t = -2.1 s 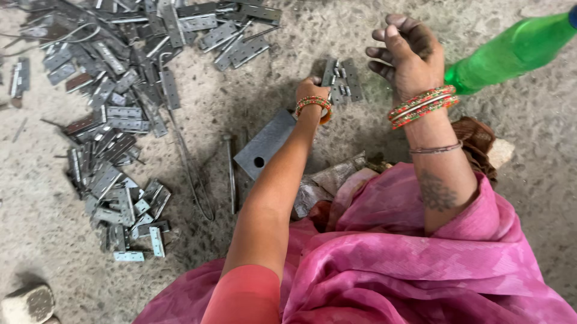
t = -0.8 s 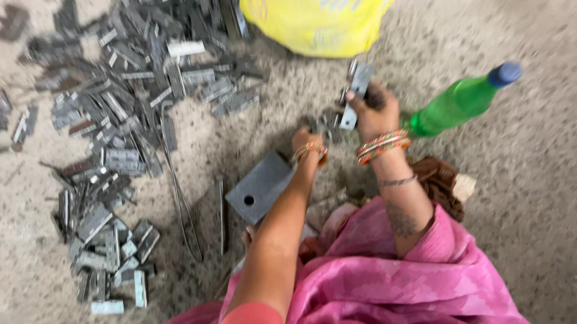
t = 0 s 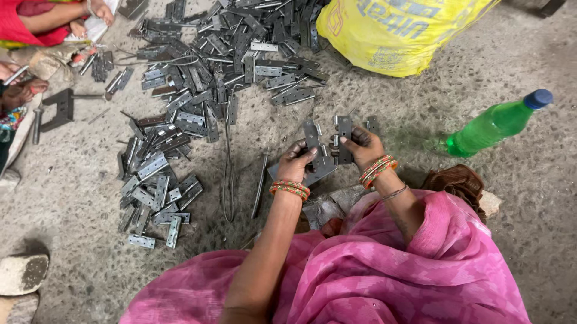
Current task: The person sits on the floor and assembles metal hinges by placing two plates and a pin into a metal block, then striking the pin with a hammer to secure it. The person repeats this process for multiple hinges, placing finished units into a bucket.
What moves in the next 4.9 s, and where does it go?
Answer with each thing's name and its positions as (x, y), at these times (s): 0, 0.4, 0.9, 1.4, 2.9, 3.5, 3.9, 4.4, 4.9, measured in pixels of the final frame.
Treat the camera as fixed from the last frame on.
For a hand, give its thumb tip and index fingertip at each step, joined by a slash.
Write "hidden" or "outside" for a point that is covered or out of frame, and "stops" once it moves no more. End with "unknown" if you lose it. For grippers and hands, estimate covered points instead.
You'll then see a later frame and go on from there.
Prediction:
steel hinge leaf: (315, 144) (317, 147) (318, 150) (323, 145) (372, 140) (351, 160) (346, 153) (347, 140) (345, 152)
steel hinge leaf: (343, 140) (335, 145) (336, 148) (336, 148) (380, 146) (358, 174) (350, 160) (350, 139) (352, 147)
thin hinge pin: hidden hidden hidden hidden hidden hidden (302, 113) (253, 185) (257, 178)
left hand: (315, 151)/(312, 143) (318, 157)/(315, 146) (319, 159)/(314, 150) (321, 156)/(318, 142) (310, 123)/(315, 122) (311, 91)/(312, 90) (298, 117)/(298, 114) (257, 188)/(255, 179) (263, 195)/(264, 190)
right hand: (343, 139)/(341, 129) (336, 146)/(334, 138) (335, 148)/(334, 136) (339, 137)/(338, 133) (366, 131)/(372, 123) (342, 160)/(347, 151) (335, 149)/(340, 146) (340, 136)/(341, 135) (340, 145)/(339, 146)

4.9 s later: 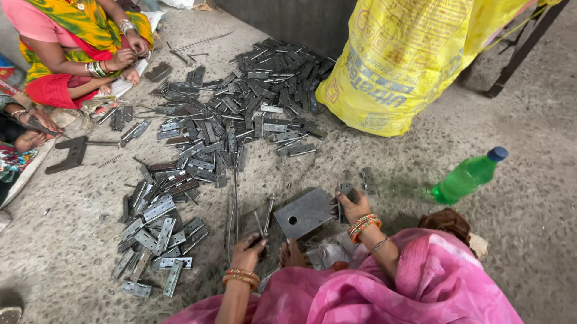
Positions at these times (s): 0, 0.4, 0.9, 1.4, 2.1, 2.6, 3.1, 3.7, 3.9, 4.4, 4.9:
steel hinge leaf: (343, 200) (335, 210) (344, 211) (343, 209) (339, 209) (335, 209) (337, 209) (337, 208) (336, 208) (332, 209) (324, 211)
steel hinge leaf: (346, 197) (338, 209) (347, 209) (345, 206) (342, 207) (338, 207) (339, 208) (339, 208) (339, 207) (335, 208) (327, 212)
thin hinge pin: (259, 224) (268, 236) (275, 223) (298, 229) (324, 241) (324, 240) (322, 236) (315, 235) (316, 234) (312, 234) (310, 236)
left hand: (264, 242)/(265, 237) (274, 235)/(275, 231) (280, 235)/(281, 232) (297, 248)/(301, 241) (315, 262)/(317, 253) (314, 263)/(316, 255) (313, 263)/(313, 254) (302, 259)/(301, 251) (304, 259)/(301, 252) (300, 254)/(299, 247) (303, 255)/(304, 249)
right hand: (339, 193)/(338, 194) (332, 199)/(333, 201) (344, 198)/(343, 201) (340, 198)/(339, 200) (337, 198)/(337, 201) (332, 201)/(330, 202) (332, 203)/(333, 203) (332, 204)/(334, 204) (331, 205)/(330, 202) (325, 208)/(325, 203) (320, 210)/(316, 202)

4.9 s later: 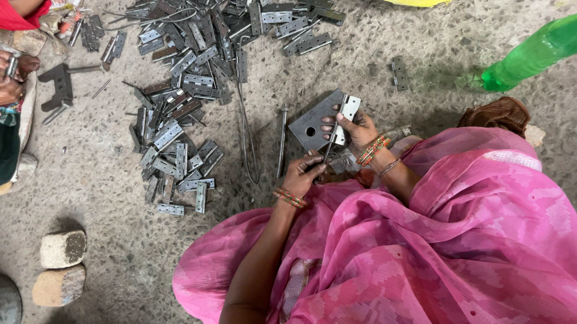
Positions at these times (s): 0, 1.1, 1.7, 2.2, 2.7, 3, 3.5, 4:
steel hinge leaf: (348, 118) (343, 116) (335, 118) (337, 111) (340, 114) (337, 114) (338, 117) (339, 122)
long steel bolt used as hammer: (282, 141) (282, 141) (282, 141) (283, 136) (279, 133) (275, 117) (329, 124) (331, 127)
left hand: (324, 165)/(325, 159) (322, 150)/(318, 144) (332, 126)/(328, 119) (281, 161)/(273, 159) (278, 153)/(272, 151) (276, 130)/(272, 137) (314, 150)/(308, 137) (315, 155)/(311, 142)
right hand: (340, 116)/(335, 108) (330, 124)/(323, 117) (329, 125)/(323, 119) (329, 119)/(324, 116) (333, 120)/(328, 116) (331, 121)/(325, 116) (331, 122)/(330, 111) (329, 125)/(327, 118)

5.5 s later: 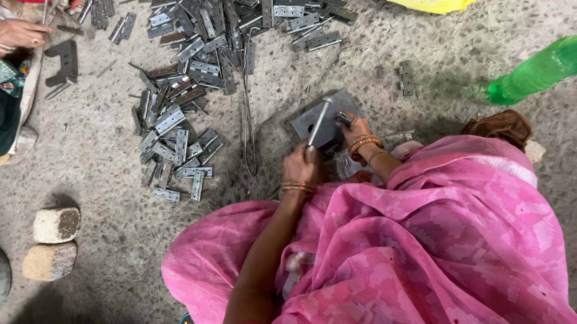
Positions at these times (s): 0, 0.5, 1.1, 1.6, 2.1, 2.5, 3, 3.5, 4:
steel hinge leaf: (343, 119) (339, 120) (326, 136) (327, 135) (318, 131) (334, 126) (328, 129) (319, 134) (325, 131)
steel hinge leaf: (345, 118) (341, 120) (331, 136) (330, 135) (331, 128) (345, 122) (345, 122) (334, 128) (339, 121)
long steel bolt used as hammer: (317, 124) (281, 132) stops
steel butt hinge: (324, 40) (324, 40) (324, 40) (324, 40) (324, 40) (324, 40) (324, 40) (324, 44) (323, 68)
left hand: (311, 145)/(307, 141) (288, 144)/(279, 143) (322, 151)/(320, 143) (309, 141)/(314, 139) (314, 146)/(316, 137) (315, 146)/(317, 142) (311, 118)/(310, 115) (316, 52)/(316, 46) (312, 82)/(312, 72)
right hand: (335, 120)/(333, 112) (332, 115)/(327, 112) (320, 132)/(315, 128) (320, 130)/(320, 129) (318, 123)/(328, 112) (343, 117)/(348, 101) (390, 93)/(386, 83) (331, 153)/(321, 138) (331, 138)/(322, 124)

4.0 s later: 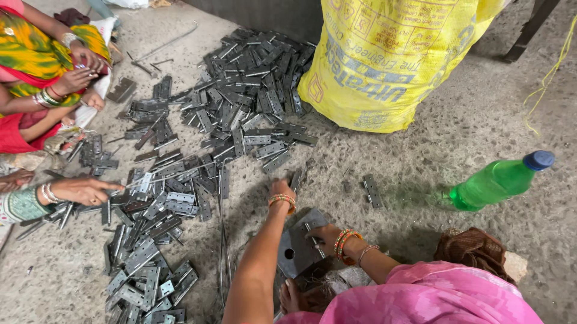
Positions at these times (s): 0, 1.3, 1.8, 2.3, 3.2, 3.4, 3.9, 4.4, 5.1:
steel butt hinge: (296, 181) (307, 222) (308, 232) (307, 235) (304, 234) (309, 230) (310, 237) stops
steel butt hinge: (275, 162) (275, 162) (275, 162) (275, 162) (275, 162) (275, 162) (275, 162) (279, 170) (244, 218)
left hand: (288, 190)/(288, 181) (304, 235)/(304, 232) (299, 241)/(298, 235) (298, 243)/(298, 240) (317, 252)/(310, 240) (322, 256)/(317, 239) (272, 186)/(270, 171) (281, 186)/(268, 175) (254, 229)/(239, 227)
right hand: (315, 247)/(303, 234) (303, 220)/(309, 200) (305, 225)/(302, 204) (314, 229)/(305, 209) (333, 233)/(327, 214) (336, 232)/(332, 213) (337, 226)/(332, 210) (336, 224)/(330, 209) (325, 210)/(320, 197)

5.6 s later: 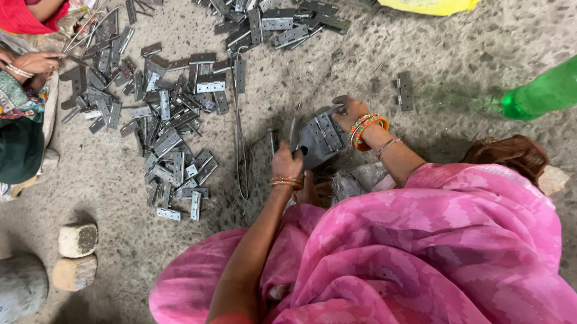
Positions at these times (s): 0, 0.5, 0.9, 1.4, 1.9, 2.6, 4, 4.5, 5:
steel butt hinge: (294, 132) (317, 127) (311, 125) (317, 123) (316, 120) (303, 142) (325, 130) (316, 134) (316, 134)
left hand: (297, 150)/(289, 145) (310, 138)/(311, 136) (310, 140)/(312, 138) (318, 137)/(320, 135) (316, 139)/(312, 130) (301, 145)/(298, 140) (330, 141)/(329, 136) (282, 120)/(280, 115) (289, 39)/(288, 29)
right hand: (336, 117)/(336, 105) (318, 121)/(319, 111) (318, 124)/(317, 111) (320, 115)/(323, 100) (330, 118)/(325, 105) (346, 111)/(344, 104) (362, 142)/(360, 124) (356, 126)/(359, 109) (351, 126)/(354, 107)

